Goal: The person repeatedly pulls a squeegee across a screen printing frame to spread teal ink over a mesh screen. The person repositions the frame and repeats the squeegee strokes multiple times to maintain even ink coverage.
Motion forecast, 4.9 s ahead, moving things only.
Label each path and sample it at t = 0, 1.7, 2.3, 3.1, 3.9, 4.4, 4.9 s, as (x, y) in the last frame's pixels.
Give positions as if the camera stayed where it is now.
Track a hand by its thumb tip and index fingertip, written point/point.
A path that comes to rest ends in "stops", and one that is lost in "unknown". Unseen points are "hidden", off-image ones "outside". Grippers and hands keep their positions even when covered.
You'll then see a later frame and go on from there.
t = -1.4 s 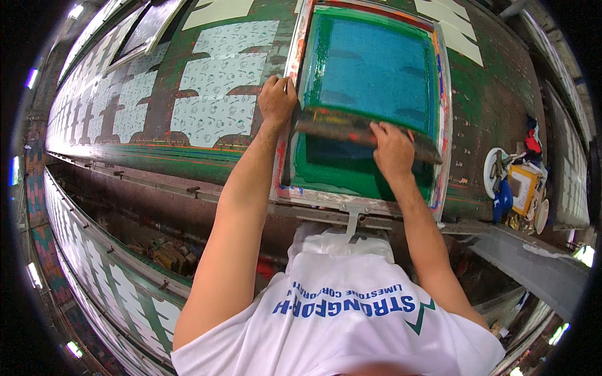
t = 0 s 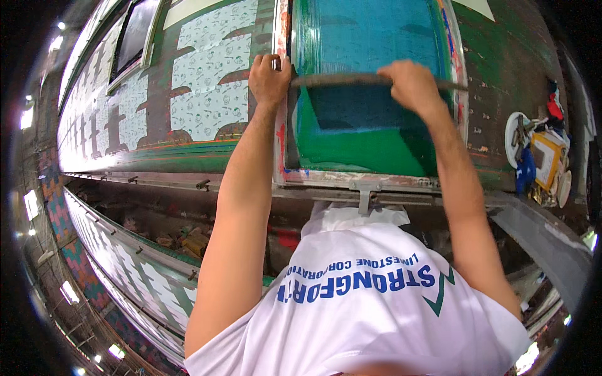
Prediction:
screen printing frame with teal mesh: (371, 68) (372, 75) (305, 144) (309, 318) (322, 342) (361, 352) (426, 351)
paint-stained wooden squeegee: (376, 81) (371, 178) (375, 228) (399, 282) (380, 272) (395, 274) (452, 282)
left hand: (287, 59)/(277, 58) (276, 56)/(259, 66) (230, 194)/(221, 197) (308, 349)/(313, 350) (370, 350)/(376, 350) (415, 347)/(422, 345) (459, 341)/(464, 337)
right hand: (397, 81)/(382, 74) (448, 132)/(457, 117) (424, 108)/(422, 84) (328, 222)/(312, 210) (259, 281)/(242, 288) (279, 309)/(266, 315) (356, 331)/(341, 342)

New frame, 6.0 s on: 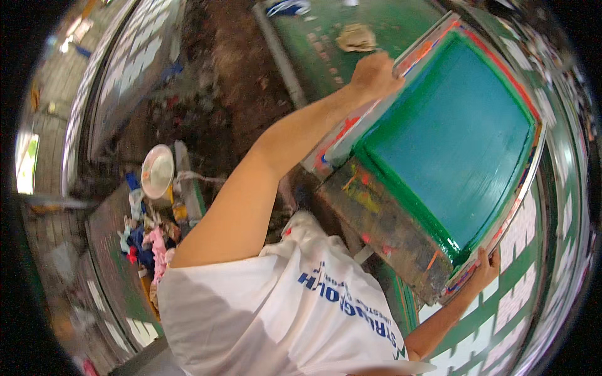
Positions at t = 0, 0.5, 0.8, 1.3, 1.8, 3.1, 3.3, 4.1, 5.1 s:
screen printing frame with teal mesh: (444, 158) (323, 52) (292, 34) outside outside outside outside outside outside
paint-stained wooden squeegee: (386, 228) (306, 137) (286, 110) (234, 43) (218, 13) outside outside outside outside
left hand: (401, 82)/(386, 74) (258, 27)/(246, 29) (236, 23)/(227, 27) outside outside outside outside outside outside
right hand: (481, 249)/(492, 241) (422, 103)/(431, 95) (391, 70)/(398, 59) (321, 14)/(333, 9) outside outside outside outside (470, 0)/(480, 8)

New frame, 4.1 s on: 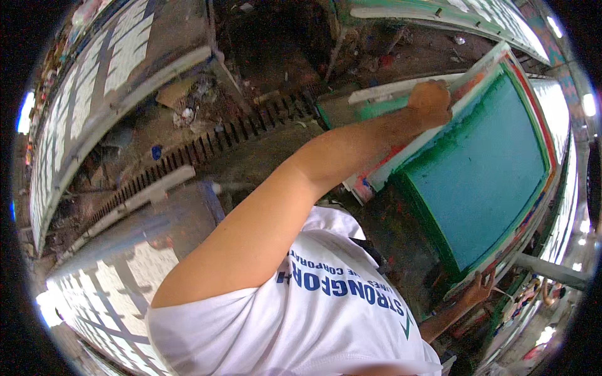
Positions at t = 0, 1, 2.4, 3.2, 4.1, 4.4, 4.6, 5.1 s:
screen printing frame with teal mesh: (475, 179) outside outside (386, 0) outside stops
paint-stained wooden squeegee: (403, 240) (264, 35) (402, 31) (405, 34) (410, 20) (410, 22) (395, 4) outside
left hand: (448, 114)/(437, 100) outside outside outside outside stops
right hand: (478, 272)/(494, 268) outside (424, 2)/outside (428, 10)/(426, 2) (427, 15)/(415, 9) (421, 16)/(413, 8) (404, 0)/outside outside

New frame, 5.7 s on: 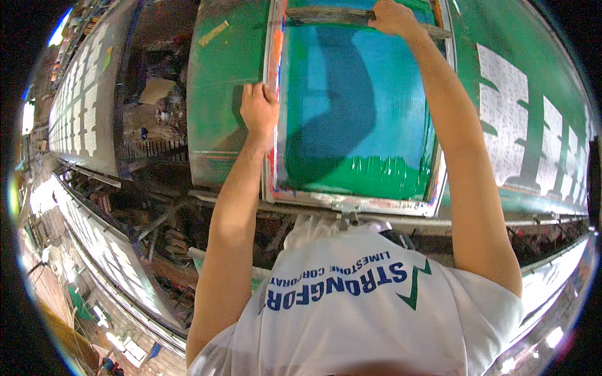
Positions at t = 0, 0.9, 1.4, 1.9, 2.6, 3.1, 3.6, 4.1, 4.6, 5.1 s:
screen printing frame with teal mesh: (357, 94) (357, 94) (357, 94) (357, 94) (444, 96) (492, 121) (490, 127) stops
paint-stained wooden squeegee: (365, 20) (367, 171) (352, 194) (353, 191) (430, 194) (476, 203) (472, 201) (477, 201) (481, 198) (486, 168)
left hand: (268, 87)/(264, 85) (286, 82)/(266, 78) (276, 83)/(258, 80) (272, 85)/(255, 85) (350, 55)/(330, 50) (442, 98)/(428, 93) (445, 105)/(430, 101) (448, 108)/(433, 101) (450, 108)/(435, 102) (447, 103)/(436, 102)
right hand: (369, 20)/(375, 15) (380, 187)/(372, 172) (375, 213)/(370, 190) (430, 161)/(443, 150) (496, 164)/(505, 154) (519, 177)/(525, 170) (515, 179)/(523, 171) (518, 193)/(523, 185) (494, 216)/(493, 201) (498, 179)/(498, 165)

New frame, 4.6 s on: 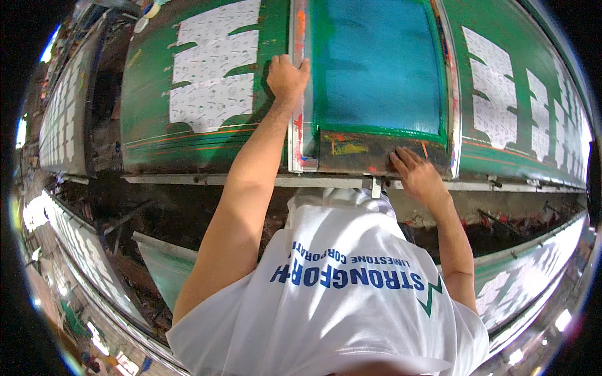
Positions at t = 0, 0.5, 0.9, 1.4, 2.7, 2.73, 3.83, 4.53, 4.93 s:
paint-stained wooden squeegee: (383, 155) (382, 118) (366, 17) outside (370, 156) (371, 157) (370, 162) stops
left hand: (307, 62)/(289, 62) (299, 58)/(290, 62) (292, 64)/(283, 64) (288, 65)/(280, 64) (298, 60)/(280, 61) stops
right hand: (404, 173)/(395, 153) (395, 125)/(387, 106) (377, 18)/(370, 13) outside (385, 167)/(379, 152) (384, 171)/(379, 153) (445, 113)/(452, 102) (440, 123)/(451, 109) (441, 122)/(451, 108)

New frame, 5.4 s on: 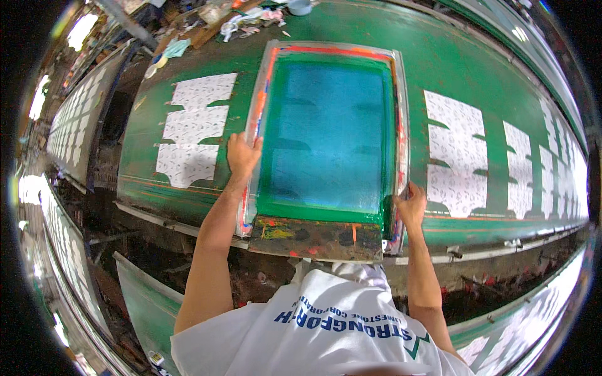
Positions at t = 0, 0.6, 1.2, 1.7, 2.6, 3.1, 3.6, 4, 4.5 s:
screen printing frame with teal mesh: (326, 146) (364, 137) (442, 155) (445, 160) (446, 169) stops
paint-stained wooden squeegee: (316, 239) (346, 234) (425, 245) (429, 244) (436, 241) (439, 235) (446, 168) (449, 95) (448, 93)
left hand: (259, 139)/(246, 136) (278, 122)/(262, 116) (377, 146)/(365, 139) (384, 150)/(369, 148) (396, 147)/(383, 150) (397, 146)/(388, 147) (391, 151)/(386, 148) (388, 151)/(381, 149) (388, 151)/(383, 152)
right hand: (397, 197)/(409, 182) (435, 190)/(446, 174) (485, 205)/(492, 192) (487, 207)/(491, 194) (468, 241)/(470, 235) (459, 250)/(454, 235) (455, 175)/(454, 165) (449, 96)/(444, 91) (448, 91)/(446, 88)

